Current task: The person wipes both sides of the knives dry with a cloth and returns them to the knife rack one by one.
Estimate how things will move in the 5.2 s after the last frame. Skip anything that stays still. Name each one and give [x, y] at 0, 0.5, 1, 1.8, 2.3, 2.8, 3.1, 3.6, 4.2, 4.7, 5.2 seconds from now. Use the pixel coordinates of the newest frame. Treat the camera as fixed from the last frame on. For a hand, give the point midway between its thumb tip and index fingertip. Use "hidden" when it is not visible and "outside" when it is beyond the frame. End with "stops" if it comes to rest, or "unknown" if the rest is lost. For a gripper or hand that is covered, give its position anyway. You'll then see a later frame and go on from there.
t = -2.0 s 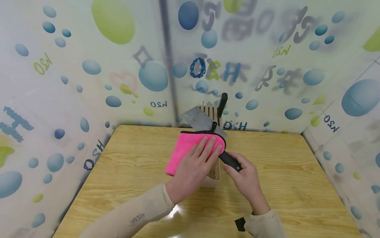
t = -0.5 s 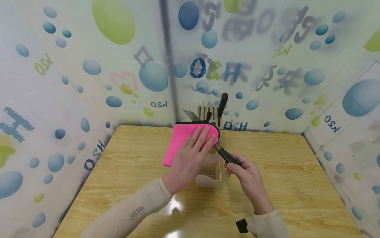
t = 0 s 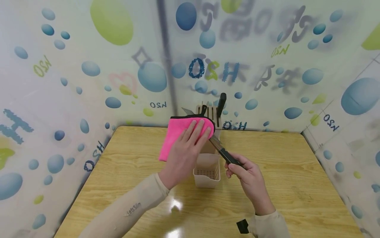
pink cloth with black trim: [182, 134] [181, 128] [191, 133] [200, 144] [192, 140] [181, 132] [179, 130] [185, 138] [182, 138] [166, 141] [156, 151]
cleaver with black handle: [211, 138] [211, 138] [212, 137] [213, 135] [213, 135] [213, 137] [212, 137] [213, 137] [216, 135] [216, 132] [217, 129]
left hand: [199, 136] [195, 129] [205, 136] [216, 152] [206, 143] [194, 132] [193, 130] [202, 141] [196, 142] [180, 141] [169, 149]
right hand: [225, 160] [226, 160] [224, 160] [225, 159] [226, 160] [227, 164] [227, 165] [226, 164] [228, 162] [228, 160] [232, 152]

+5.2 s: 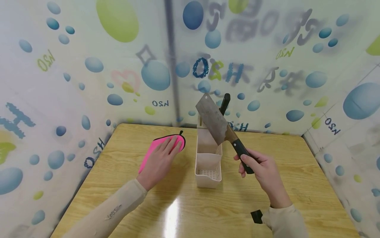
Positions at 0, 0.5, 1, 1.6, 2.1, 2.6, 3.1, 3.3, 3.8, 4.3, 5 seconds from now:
pink cloth with black trim: [159, 150] [156, 160] [158, 165] [162, 170] [163, 173] stops
cleaver with black handle: [221, 129] [222, 127] [221, 121] [224, 114] [224, 110] [224, 107] [224, 106] [223, 106] [219, 106] [216, 106] [211, 107]
left hand: [172, 148] [169, 157] [171, 160] [178, 157] [190, 149] [196, 151] stops
right hand: [236, 153] [239, 147] [239, 141] [243, 127] [244, 118] [243, 110] [243, 108] [242, 106] [236, 101] [229, 96] [224, 88]

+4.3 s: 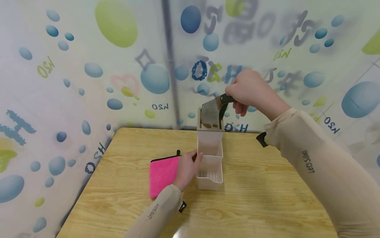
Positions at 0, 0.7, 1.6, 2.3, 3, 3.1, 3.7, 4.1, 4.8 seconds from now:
cleaver with black handle: [215, 108] [210, 109] [207, 105] [206, 103] [204, 105] [203, 105] [203, 107] [202, 109] [201, 111]
right hand: [228, 98] [223, 90] [212, 87] [207, 86] [203, 90] [203, 91] [200, 94] [198, 97] [197, 100]

